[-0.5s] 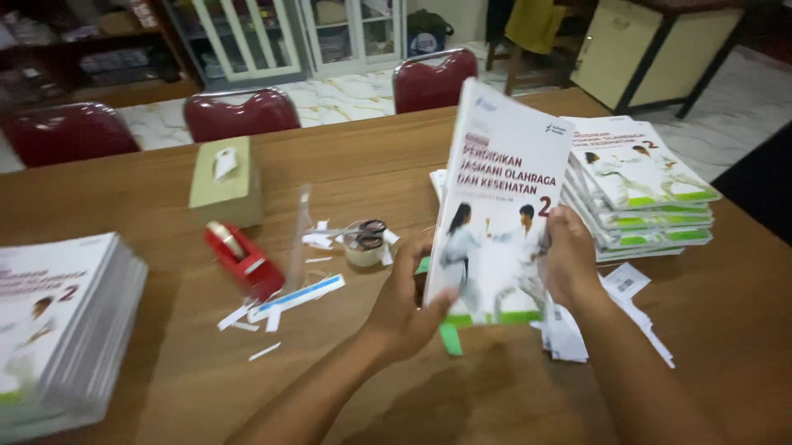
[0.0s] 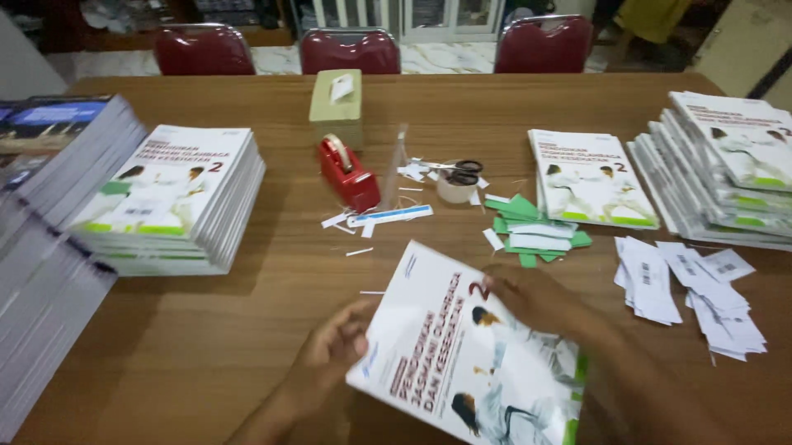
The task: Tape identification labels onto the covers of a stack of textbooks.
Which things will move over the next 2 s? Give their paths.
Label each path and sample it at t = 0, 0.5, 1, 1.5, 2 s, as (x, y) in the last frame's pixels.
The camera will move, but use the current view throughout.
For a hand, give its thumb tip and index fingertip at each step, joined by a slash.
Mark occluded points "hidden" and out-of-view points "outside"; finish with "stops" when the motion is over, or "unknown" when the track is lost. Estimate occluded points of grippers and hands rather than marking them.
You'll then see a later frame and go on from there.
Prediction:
white textbook with karate cover: (468, 352) (442, 395) (445, 384) (428, 314) (438, 312)
thin white paper scrap: (371, 293) (371, 293) (390, 257) hidden hidden
left hand: (367, 345)/(377, 306) (350, 417)/(339, 397) (389, 259)/(384, 263) (421, 249)/(419, 229) (442, 303)/(436, 263)
right hand: (490, 281)/(489, 298) (435, 327)/(432, 322) (441, 391)/(434, 337) (425, 309)/(421, 270) (514, 277)/(509, 263)

